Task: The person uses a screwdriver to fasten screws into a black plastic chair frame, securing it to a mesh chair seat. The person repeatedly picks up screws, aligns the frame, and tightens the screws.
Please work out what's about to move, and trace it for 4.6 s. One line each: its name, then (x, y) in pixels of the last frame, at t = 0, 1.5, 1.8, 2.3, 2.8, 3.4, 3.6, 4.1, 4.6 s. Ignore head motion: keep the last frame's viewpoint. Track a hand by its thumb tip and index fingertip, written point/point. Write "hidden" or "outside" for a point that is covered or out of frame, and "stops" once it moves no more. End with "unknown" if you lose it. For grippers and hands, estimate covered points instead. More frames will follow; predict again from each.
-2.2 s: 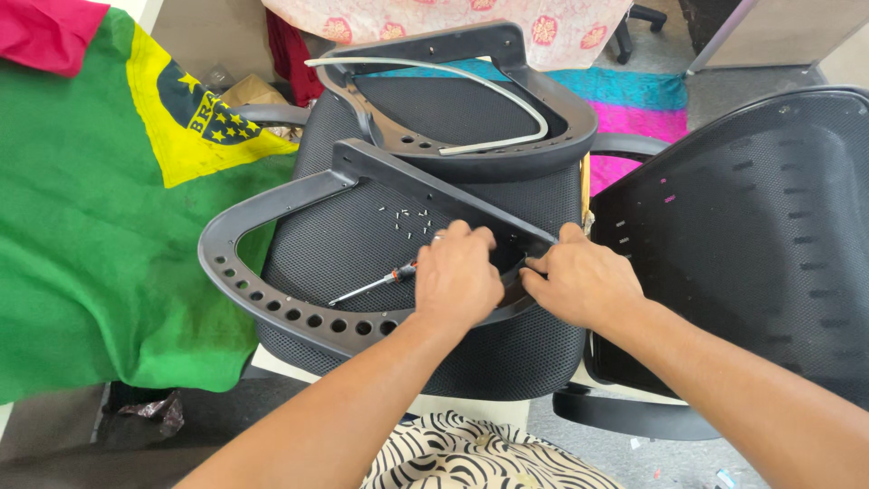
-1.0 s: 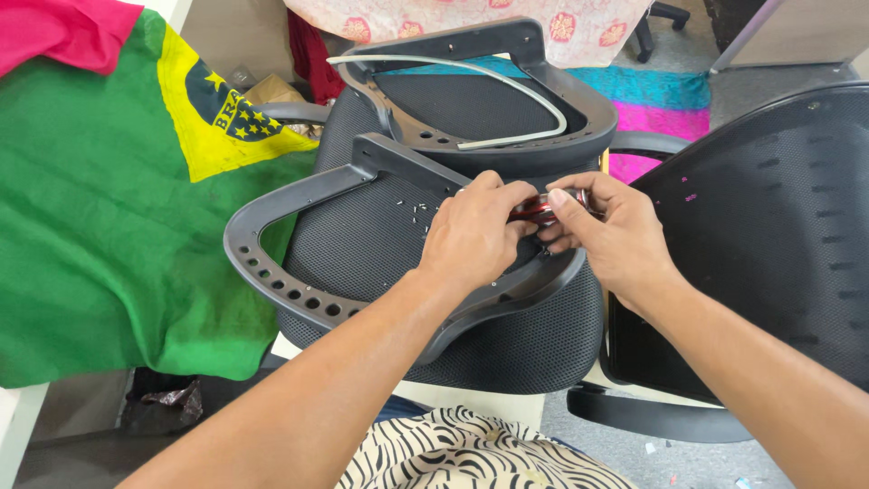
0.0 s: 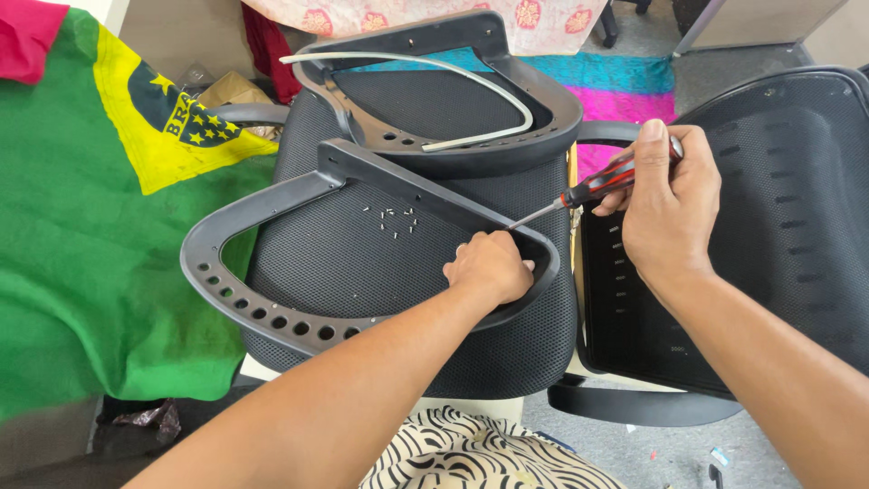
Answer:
red and black screwdriver: (587, 192) (584, 203) (585, 203) (589, 205) (592, 209) (588, 206) (589, 195) (577, 192) (552, 190)
black plastic armrest frame: (418, 192) (406, 181) (406, 180) (405, 180) (406, 182) (407, 182) (404, 183) stops
left hand: (530, 268)/(503, 255) (512, 245)/(511, 240) (511, 245)/(509, 243) (506, 242)/(508, 240) (506, 241)/(504, 241) (508, 242)/(507, 244) stops
right hand: (652, 120)/(638, 149) (638, 140)/(637, 160) (642, 140)/(641, 164) (645, 151)/(646, 169) (655, 154)/(650, 177) (619, 167)/(621, 167) (600, 199)/(612, 169) (572, 195)/(582, 152) (549, 186)/(568, 147)

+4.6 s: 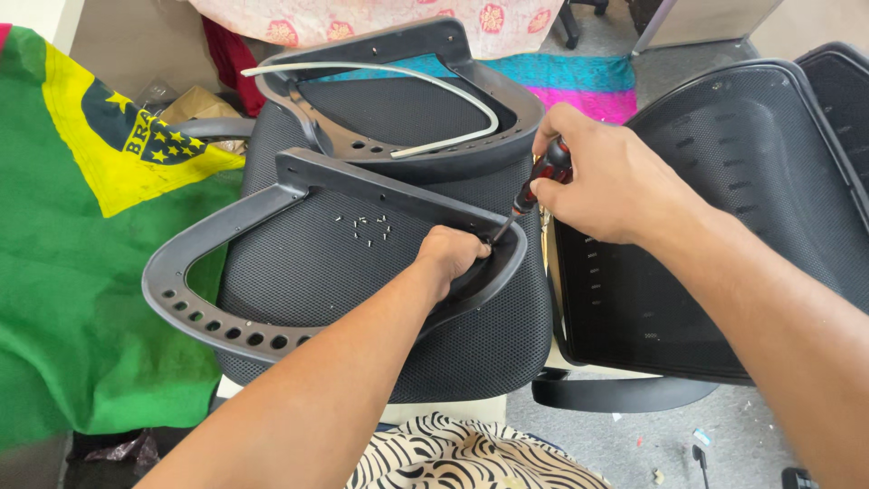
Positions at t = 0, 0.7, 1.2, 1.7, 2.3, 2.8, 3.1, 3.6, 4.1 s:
red and black screwdriver: (532, 192) (525, 192) (545, 202) (525, 196) (517, 206) stops
left hand: (488, 248)/(487, 249) (489, 248)/(486, 248) (489, 255)/(488, 253) (489, 263)/(490, 257) (489, 269)/(491, 265) (487, 263)/(487, 259) stops
right hand: (529, 187)/(547, 148) (525, 145)/(562, 141) (555, 189)/(594, 187) (517, 190)/(538, 157) (511, 195)/(534, 161) (509, 197)/(521, 166) (509, 182)/(541, 148) (518, 176)/(531, 178) (511, 206)/(521, 171)

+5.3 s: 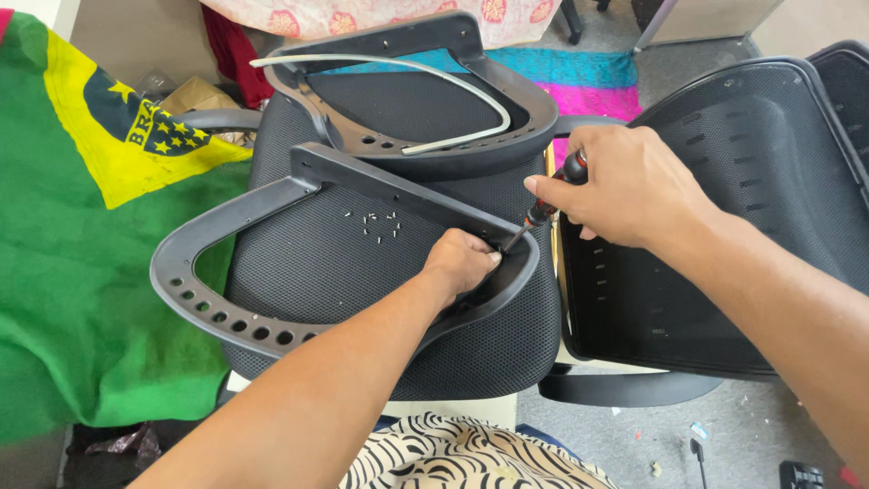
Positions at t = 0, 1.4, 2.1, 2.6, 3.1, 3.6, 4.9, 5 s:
red and black screwdriver: (543, 209) (531, 186) (527, 199) (525, 213) (513, 220) (494, 224) (415, 248) (419, 251)
black plastic armrest frame: (398, 189) (400, 189) (398, 188) (399, 180) (392, 178) (387, 175) (396, 169) (403, 169)
left hand: (499, 257)/(496, 257) (495, 261)/(503, 256) (493, 261)/(503, 254) (494, 255)/(502, 245) (486, 248)/(498, 240) (482, 241)/(490, 232) (357, 305)/(349, 296) (365, 305)/(358, 296)
right hand: (547, 190)/(581, 181) (544, 183)/(571, 157) (543, 192)/(586, 191) (552, 192)/(585, 176) (553, 200)/(547, 157) (525, 182)/(570, 183) (527, 221)/(552, 225) (531, 225)/(553, 229)

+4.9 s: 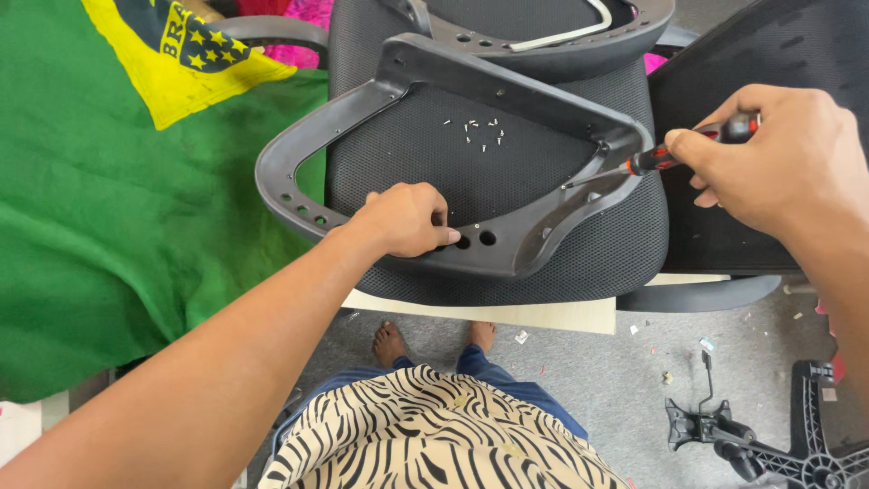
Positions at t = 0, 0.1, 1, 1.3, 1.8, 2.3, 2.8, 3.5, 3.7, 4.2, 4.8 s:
red and black screwdriver: (654, 159) (664, 162) (654, 157) (661, 160) (512, 168) (470, 220) stops
black plastic armrest frame: (502, 86) (510, 86) (497, 96) (488, 91) (487, 86) (489, 96) (512, 103) (529, 104) (534, 98) stops
small silver screw: hidden hidden hidden hidden hidden (463, 162) (428, 185) (424, 248) (452, 252) (462, 231) (378, 254)
left hand: (454, 239)/(438, 231) (463, 239)/(446, 231) (452, 247)/(435, 244) (440, 246)/(423, 240) (428, 260)/(421, 243) (386, 230)/(397, 216) (360, 246)/(366, 244) (408, 265)/(399, 257) (444, 273)/(427, 264) (390, 216)/(397, 215) (361, 215)/(361, 213)
right hand: (684, 142)/(705, 147) (690, 146)/(709, 151) (667, 166)/(673, 142) (659, 136)/(684, 147) (537, 187)/(519, 144) (485, 168)/(480, 156) (454, 188)/(456, 180) (461, 251)/(470, 248) (488, 253)/(497, 250) (497, 234)/(500, 226) (419, 259)/(428, 250)

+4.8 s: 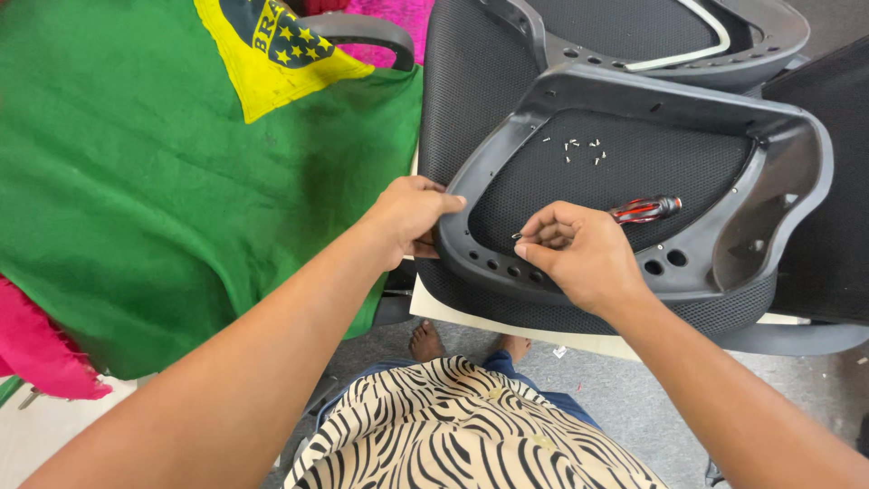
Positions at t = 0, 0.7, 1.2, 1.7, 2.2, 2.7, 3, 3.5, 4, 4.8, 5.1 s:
red and black screwdriver: (622, 215) (622, 215) (622, 215) (622, 215) (622, 215) (599, 214) (607, 213) (568, 126) (539, 143) (521, 158) (493, 165)
black plastic armrest frame: (657, 96) (660, 94) (665, 91) (663, 87) (665, 82) (652, 85) (655, 79) (619, 62) (742, 100) (740, 98) (728, 93)
small silver screw: (517, 239) (467, 222) (458, 225) stops
left hand: (461, 203)/(454, 201) (476, 206)/(454, 198) (476, 208)/(462, 200) (476, 210)/(459, 198) (477, 220)/(457, 197) (466, 225)/(451, 195) (458, 187)/(451, 195) (470, 180)/(468, 199) (465, 213)/(464, 198) stops
right hand: (519, 250)/(527, 242) (484, 231)/(493, 216) (481, 239)/(486, 226) (492, 245)/(488, 223) (512, 222)/(511, 213) (615, 211)/(617, 185) (640, 225)/(638, 195) (597, 90)/(610, 88) (570, 82)/(597, 84) (549, 103)/(575, 101) (511, 129)/(539, 98)

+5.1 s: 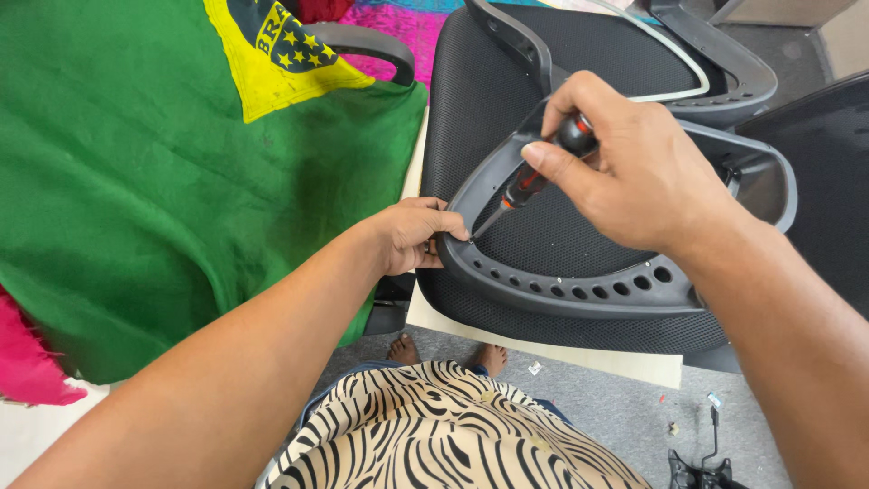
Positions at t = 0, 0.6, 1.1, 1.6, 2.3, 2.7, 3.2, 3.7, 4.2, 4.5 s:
red and black screwdriver: (527, 182) (507, 182) (514, 187) (541, 183) (517, 135) (514, 158) (545, 140) (546, 160) (543, 164) (538, 164)
black plastic armrest frame: (706, 139) (673, 137) (661, 132) (683, 140) (654, 127) (657, 133) (654, 133) (656, 133) (650, 136) (648, 131)
left hand: (465, 234)/(463, 220) (476, 205)/(459, 219) (479, 208)/(466, 226) (488, 209)/(469, 226) (473, 221)/(467, 225) (476, 221)/(466, 228) (476, 219)/(469, 229) (476, 215)/(464, 228) stops
right hand: (530, 154)/(555, 128) (486, 145)/(537, 115) (488, 160)/(530, 140) (526, 164)/(554, 149) (476, 167)/(523, 140) (489, 128)/(505, 126) (505, 173)/(542, 143) (516, 162)/(541, 139) (516, 183)/(535, 135) (499, 172)/(550, 151)

